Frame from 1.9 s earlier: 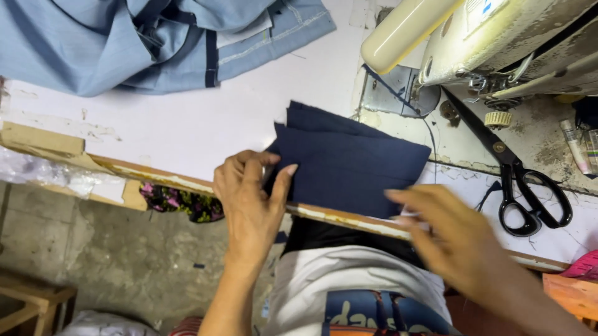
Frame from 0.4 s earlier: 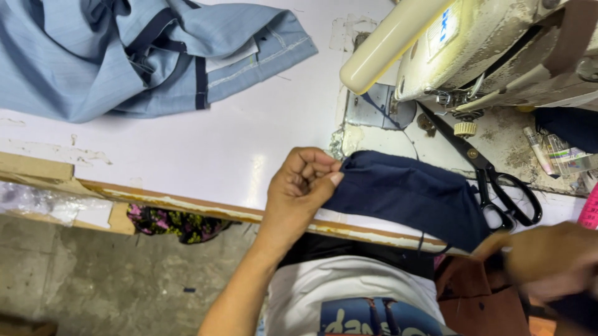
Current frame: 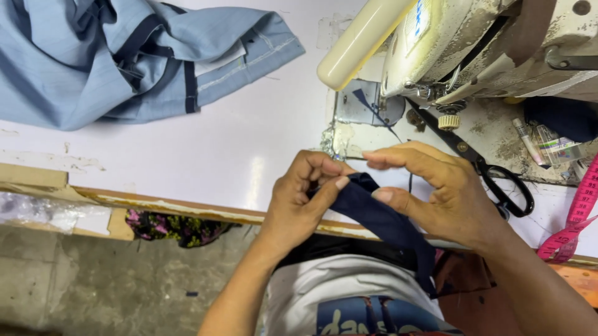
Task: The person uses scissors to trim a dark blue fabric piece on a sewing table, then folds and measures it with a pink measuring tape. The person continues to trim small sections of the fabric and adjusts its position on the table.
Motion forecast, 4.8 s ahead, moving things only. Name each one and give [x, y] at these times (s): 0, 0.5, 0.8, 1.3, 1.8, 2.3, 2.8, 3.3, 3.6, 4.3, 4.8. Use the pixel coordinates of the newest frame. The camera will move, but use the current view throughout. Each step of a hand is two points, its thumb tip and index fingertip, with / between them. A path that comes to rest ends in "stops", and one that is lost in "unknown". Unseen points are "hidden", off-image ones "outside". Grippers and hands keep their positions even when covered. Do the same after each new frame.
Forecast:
dark blue fabric piece: [385, 217] [392, 206] [390, 206] [389, 208] [393, 211] [393, 214] [391, 219] [375, 206] [364, 201] [322, 203] [349, 188]
left hand: [343, 180]/[337, 172] [378, 200]/[351, 183] [366, 173]/[366, 161] [371, 177]/[364, 173] [375, 183]/[368, 180] [378, 187]/[369, 179] [374, 193]/[365, 186] [351, 168]/[347, 164] [338, 159]/[333, 157] [368, 167]/[367, 159] [370, 188]/[368, 164]
right hand: [377, 193]/[371, 158] [384, 159]/[381, 162] [395, 152]/[385, 154] [386, 159]/[379, 152] [377, 162]/[370, 166] [377, 165]/[373, 166] [369, 169]/[366, 173] [373, 195]/[380, 160] [374, 202]/[385, 168] [366, 213]/[360, 200] [387, 173]/[382, 153]

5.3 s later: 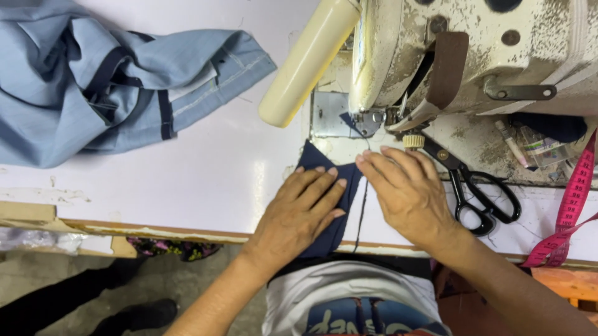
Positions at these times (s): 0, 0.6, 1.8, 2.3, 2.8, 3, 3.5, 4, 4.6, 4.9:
dark blue fabric piece: [327, 201] [323, 224] [298, 186] [298, 185] [300, 203] [284, 207] [317, 180] [322, 191] [325, 181] [325, 178]
pink measuring tape: [570, 210] hidden hidden hidden hidden [521, 252] [561, 234] [561, 225] [553, 217] [552, 218]
left hand: [346, 208]/[347, 180] [350, 187]/[332, 189] [349, 158]/[350, 136] [348, 156]/[349, 136] [341, 179]/[347, 160] [331, 188]/[333, 169] [359, 172]/[363, 153] [363, 196]/[371, 175] [355, 195]/[368, 178] [352, 194]/[367, 177]
right hand: [376, 178]/[358, 165] [364, 184]/[348, 173] unknown

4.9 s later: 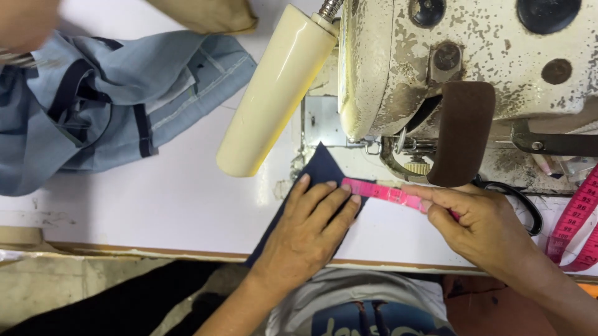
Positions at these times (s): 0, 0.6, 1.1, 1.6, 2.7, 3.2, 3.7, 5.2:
dark blue fabric piece: [308, 201] [308, 201] [312, 208] [317, 239] [218, 230] [223, 224] [213, 228] [181, 228]
left hand: [339, 218]/[356, 197] [337, 213]/[356, 198] [352, 221]/[360, 206] [356, 199]/[358, 189] [100, 156]/[53, 173] [65, 202]/[43, 215] [61, 225]/[43, 234] [245, 222]/[244, 214]
right hand: [431, 207]/[407, 186] [441, 210]/[413, 191] [394, 216]/[377, 195] [391, 222]/[367, 202] [309, 293]/[307, 265] [363, 227]/[350, 191] [356, 199]/[340, 182] [320, 245]/[322, 236]

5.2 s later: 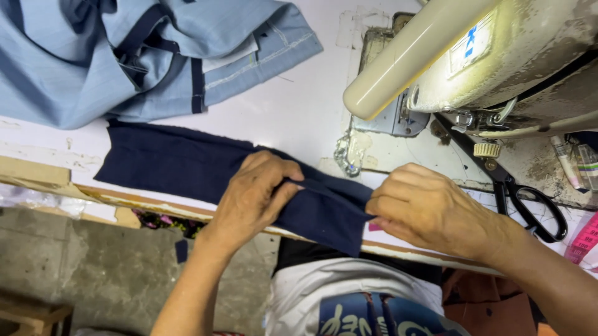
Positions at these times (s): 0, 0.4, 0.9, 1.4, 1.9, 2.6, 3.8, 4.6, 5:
dark blue fabric piece: [238, 182] [347, 244] [367, 276] [372, 249] [381, 230] [363, 220] [386, 206] [398, 197] [394, 200]
black tailor scissors: [497, 174] [497, 174] [497, 174] [497, 174] [497, 174] [497, 174] [497, 174] [490, 211] [505, 169]
left hand: [300, 186]/[298, 179] [341, 274]/[348, 268] [365, 264]/[364, 244] [377, 235]/[370, 222] [376, 202]/[387, 199] [359, 201]/[364, 187] [397, 181]/[394, 169] [407, 171]/[401, 162] [402, 171]/[398, 164]
right hand: [371, 217]/[372, 210] [394, 192]/[396, 187] [384, 249]/[403, 243] [391, 231]/[393, 205] [407, 202]/[402, 186] [423, 202]/[398, 190] [531, 232]/[528, 207] [506, 264]/[495, 219] [530, 218]/[520, 160]

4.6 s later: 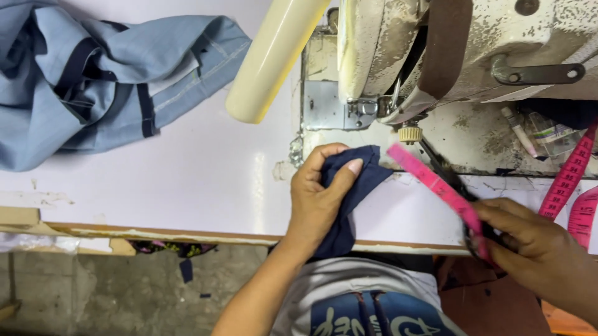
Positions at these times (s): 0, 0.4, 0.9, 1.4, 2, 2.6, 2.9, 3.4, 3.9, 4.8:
black tailor scissors: [458, 191] [463, 147] [443, 234] [422, 245] [422, 244] [447, 214] [411, 247] [411, 251] [429, 246] [412, 253]
pink measuring tape: [551, 205] [542, 222] stops
left hand: [356, 164]/[349, 155] [350, 165]/[346, 158] [346, 163]/[335, 143] [348, 164]/[337, 143] [349, 165]/[339, 144] [347, 165]/[330, 148] stops
right hand: [479, 243]/[463, 198] [491, 193]/[472, 136] [517, 290]/[447, 241] [489, 291]/[423, 247] [498, 283]/[422, 247] [500, 275]/[448, 226] [479, 295]/[416, 252] [481, 295]/[413, 254] [500, 290]/[433, 249] [489, 288]/[419, 256]

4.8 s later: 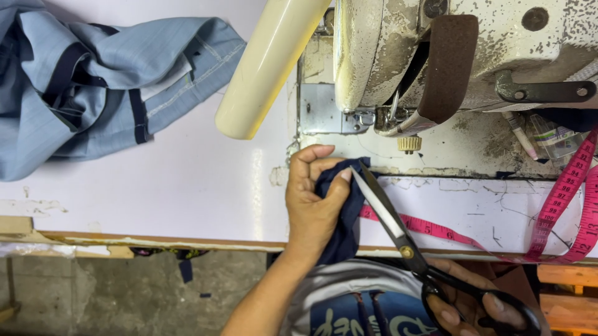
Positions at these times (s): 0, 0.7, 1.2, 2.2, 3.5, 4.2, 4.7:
black tailor scissors: [412, 259] [452, 219] [417, 261] [449, 208] [414, 260] [467, 204] [436, 214]
left hand: [346, 172]/[330, 153] [345, 175]/[324, 159] [345, 172]/[323, 152] [350, 179]/[331, 165] [347, 173]/[327, 155] [352, 177]/[334, 162] [353, 177]/[348, 159]
right hand: [491, 296]/[419, 262] [513, 275]/[455, 241] [489, 304]/[419, 265] [494, 266]/[447, 221] [486, 306]/[419, 263] [503, 267]/[468, 218] [468, 274]/[446, 218]

